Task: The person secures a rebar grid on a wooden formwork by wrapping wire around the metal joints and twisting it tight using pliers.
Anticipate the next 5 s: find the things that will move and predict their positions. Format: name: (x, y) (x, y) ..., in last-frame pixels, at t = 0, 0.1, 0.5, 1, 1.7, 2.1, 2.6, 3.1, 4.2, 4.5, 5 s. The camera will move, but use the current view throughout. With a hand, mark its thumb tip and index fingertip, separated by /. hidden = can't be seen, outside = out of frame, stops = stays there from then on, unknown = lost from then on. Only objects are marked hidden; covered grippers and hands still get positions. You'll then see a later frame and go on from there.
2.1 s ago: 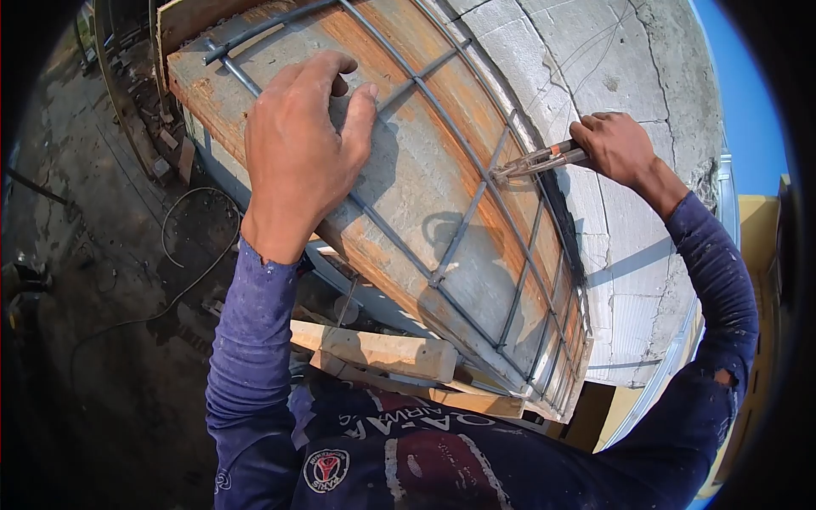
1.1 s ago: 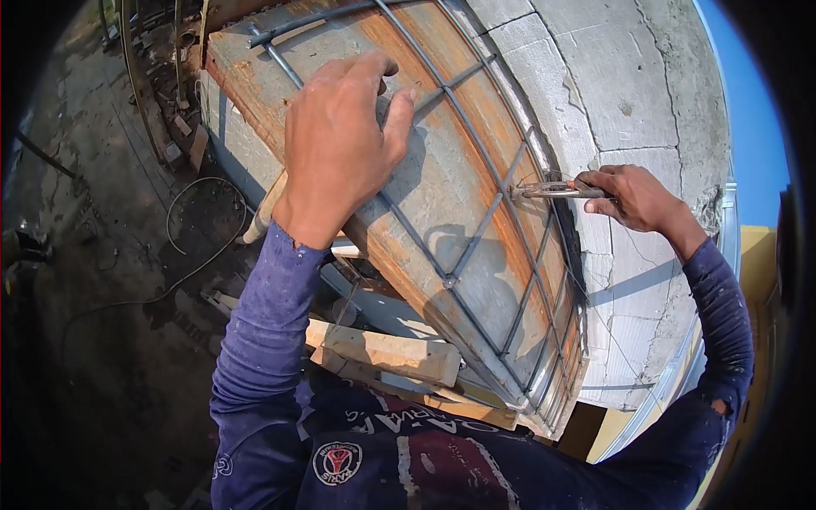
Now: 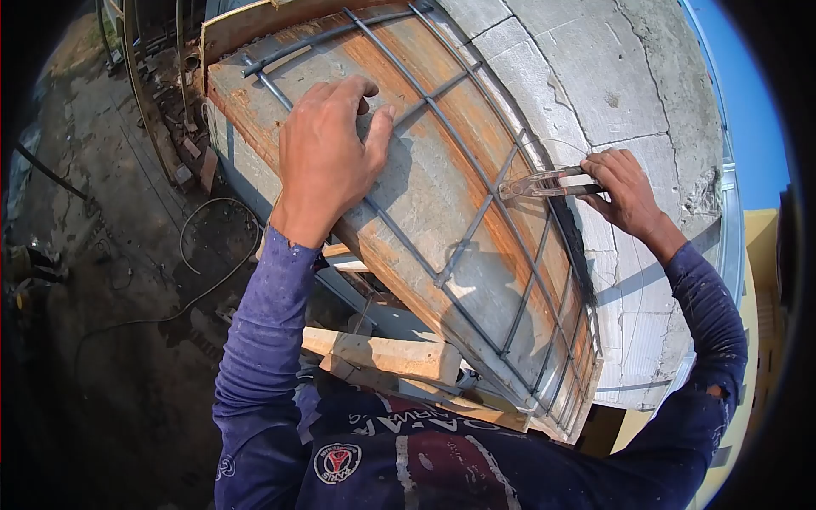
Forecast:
metal pliers: (551, 184) (550, 183) (571, 184) (499, 136) (489, 178) (442, 153) stops
thin piece of tie wire: (561, 143) (560, 142) (622, 114) (630, 175) (496, 215) hidden (330, 361) (463, 358) (533, 281) (372, 362) (336, 386)
left hand: (386, 108)/(368, 89) (386, 108)/(370, 91) (385, 108)/(368, 89) (477, 90)/(458, 106) (461, 81)/(462, 107) unknown
right hand: (583, 196)/(585, 171) (582, 194)/(584, 164) (592, 175)/(602, 204) (529, 149)/(514, 164) (534, 200)/(500, 170) (520, 169)/(559, 124) (388, 430)/(288, 374) (587, 238)/(569, 237) (632, 275)/(615, 255) (386, 373)/(362, 348) (346, 401)/(336, 358)

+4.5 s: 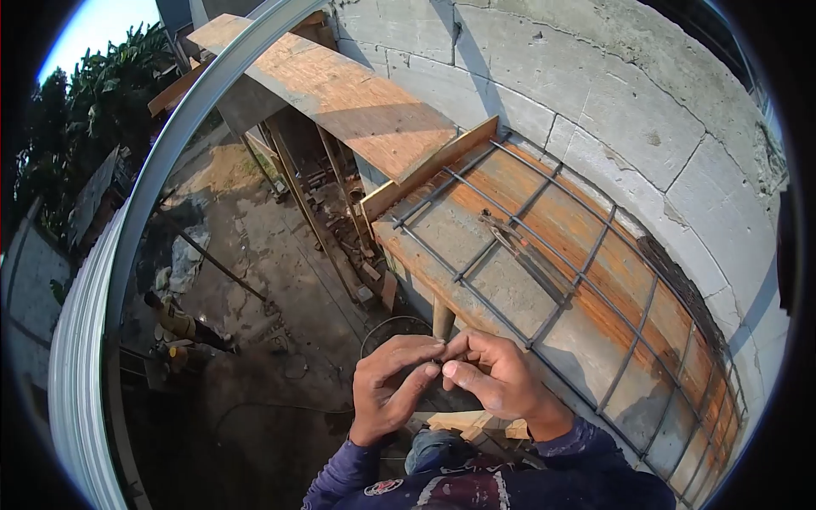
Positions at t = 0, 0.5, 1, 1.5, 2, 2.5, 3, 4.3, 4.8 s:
thin piece of tie wire: (441, 362) (433, 392) (430, 396) (424, 400) (429, 398) (433, 387) (439, 386) (446, 369) (437, 375)
left hand: (434, 368)/(438, 346) (426, 402)/(429, 388) (424, 400)/(427, 396) (416, 404)/(416, 398) (421, 400)/(419, 400) (425, 393)/(428, 382) (434, 397)/(435, 385) (434, 374)/(431, 368) (430, 380)/(431, 364)
right hand: (446, 367)/(440, 358) (435, 399)/(438, 379) (430, 400)/(437, 378) (428, 405)/(433, 402) (431, 403)/(437, 397) (431, 395)/(441, 393) (438, 392)/(450, 400) (450, 373)/(457, 382) (449, 373)/(449, 383)

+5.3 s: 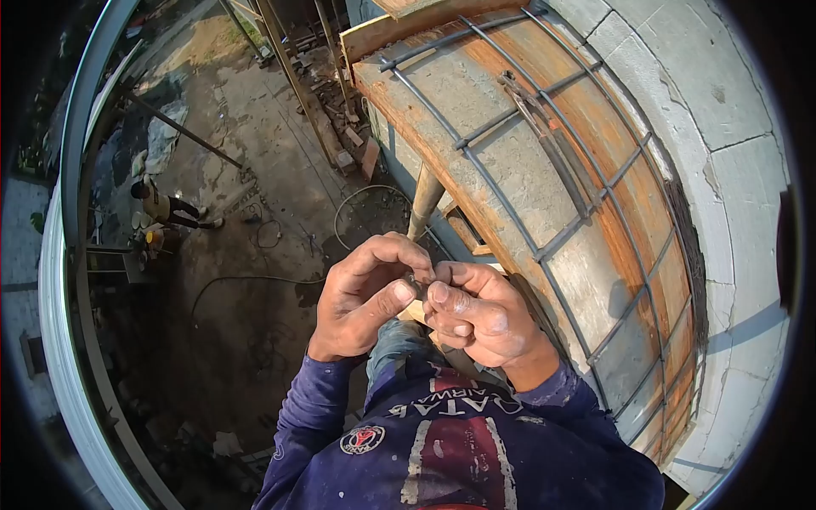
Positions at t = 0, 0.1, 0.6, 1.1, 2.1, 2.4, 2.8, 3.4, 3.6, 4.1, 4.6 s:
thin piece of tie wire: (421, 287) (422, 289) (421, 268) (420, 276) (429, 279) (425, 307) (557, 329) (639, 337) (641, 322) (643, 304) (643, 299)
left hand: (413, 290)/(421, 279) (418, 292)/(424, 275) (417, 268)/(405, 257) (400, 269)/(408, 256) (423, 281)/(423, 266) (407, 301)/(395, 292) (396, 240)/(385, 191) (655, 211)/(663, 217) (647, 247)/(654, 251) (647, 268)/(650, 271) (650, 271)/(652, 268)
right hand: (437, 284)/(435, 304) (437, 282)/(435, 301) (432, 279)/(432, 287) (435, 280)/(439, 299) (433, 285)/(434, 296) (417, 315)/(403, 337) (565, 373)/(515, 368) (635, 364)/(634, 365) (639, 345)/(637, 347) (637, 326)/(636, 328) (637, 325)/(638, 326)

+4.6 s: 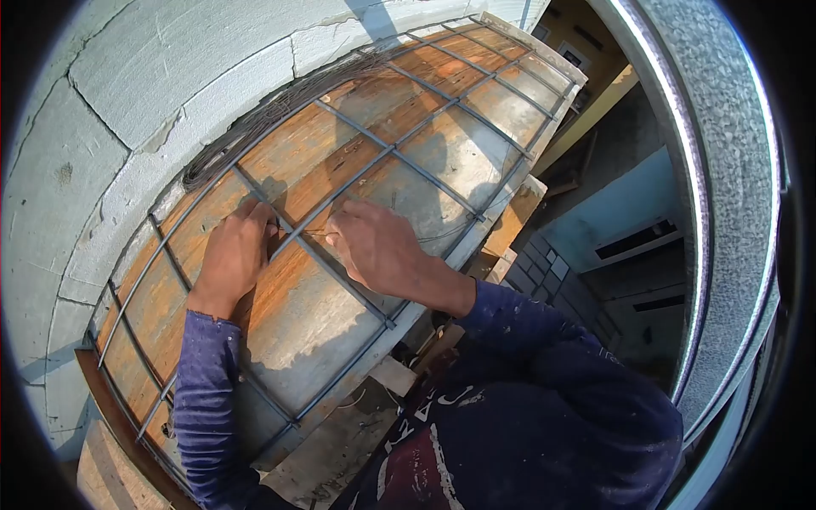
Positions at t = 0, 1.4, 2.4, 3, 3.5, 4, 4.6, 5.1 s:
metal pliers: (185, 418) (185, 418) (185, 418) (185, 418) (185, 418) (185, 418) (180, 420) (113, 384)
thin piece of tie wire: (310, 233) (314, 231) (309, 223) (279, 239) (294, 224) (277, 227) (283, 200) (287, 204)
left hand: (275, 228)/(272, 220) (269, 234)/(266, 228) (286, 229)/(284, 226) (295, 241)/(282, 223) (290, 236)/(278, 211) stops
right hand: (342, 238)/(344, 233) (342, 233)/(345, 231) (325, 218)/(333, 213) (287, 224)/(295, 220) (291, 210)/(304, 202) (284, 220)/(293, 212) (203, 398)/(176, 393) (161, 331)/(136, 331)

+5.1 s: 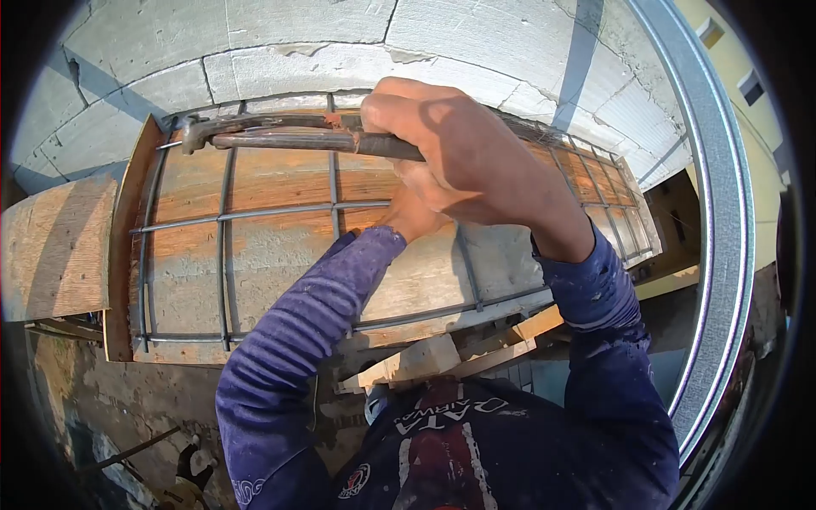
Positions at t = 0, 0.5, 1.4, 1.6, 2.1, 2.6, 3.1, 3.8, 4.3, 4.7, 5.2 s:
metal pliers: (312, 135) (521, 195) (502, 189) (505, 188) (509, 187) (508, 176) (483, 124) (515, 142) (521, 153) (507, 138) (502, 144)
thin piece of tie wire: (469, 180) (466, 184) (471, 179) (477, 173) (493, 166) (513, 125) (531, 85) (579, 74) (593, 91) (603, 105) (550, 50)
left hand: (450, 200)/(458, 178) (447, 205)/(452, 178) (448, 201)/(455, 183) (449, 200)/(456, 187) (449, 201)/(456, 187) (502, 219)/(498, 157) (497, 162)/(497, 156) (498, 172)/(504, 168) (519, 197)/(513, 168) (508, 169)/(493, 159) (512, 177)/(511, 162)
right hand: (400, 157)/(391, 134) (553, 202)/(551, 193) (543, 185)/(539, 173) (542, 186)/(538, 172) (547, 179)/(541, 167) (528, 173)/(539, 143) (502, 288)/(505, 236) (519, 77)/(506, 78) (546, 86)/(539, 90) (558, 99)/(493, 54) (518, 68)/(507, 82)

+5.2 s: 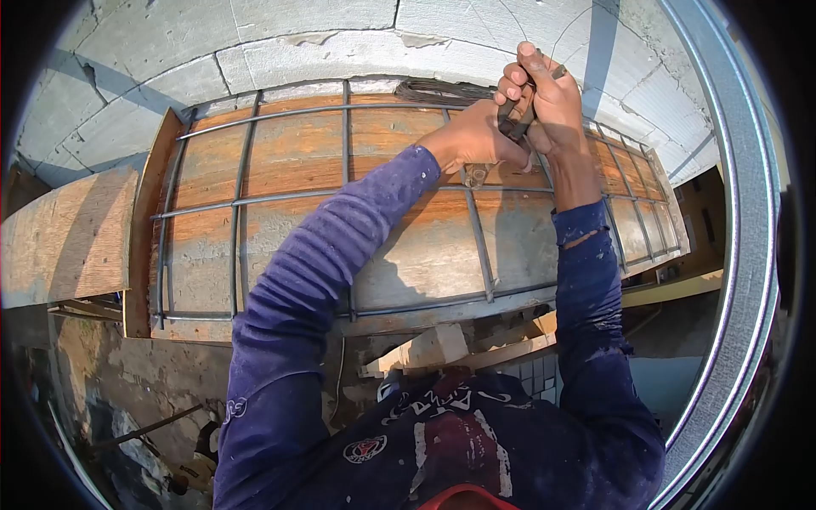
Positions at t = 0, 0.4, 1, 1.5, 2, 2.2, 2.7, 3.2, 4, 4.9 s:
metal pliers: (509, 127) (515, 129) (500, 119) (512, 142) (505, 127) (475, 142) (405, 158) (419, 166) (396, 201) (396, 201)
thin piece of tie wire: (561, 28) (501, 25) (482, 32) (617, 79) (573, 40) (564, 33) (523, 23) (488, 29) hidden (477, 229)
left hand: (526, 163)/(526, 147) (533, 162)/(526, 139) (523, 137)/(517, 142) (532, 173)/(524, 162) (528, 138)/(526, 151) (479, 136)/(482, 147) (412, 169)/(419, 166) (394, 196)/(400, 193) (396, 143)/(413, 121) (442, 244)/(465, 203)
right hand: (526, 48)/(516, 62) (528, 42)/(531, 80) (508, 46)/(512, 68) (559, 58)/(545, 84) (570, 62)/(542, 55) (533, 62)/(523, 60) (468, 65)/(477, 79) (454, 79)/(465, 81) (480, 154)/(484, 104) (516, 258)/(497, 220)

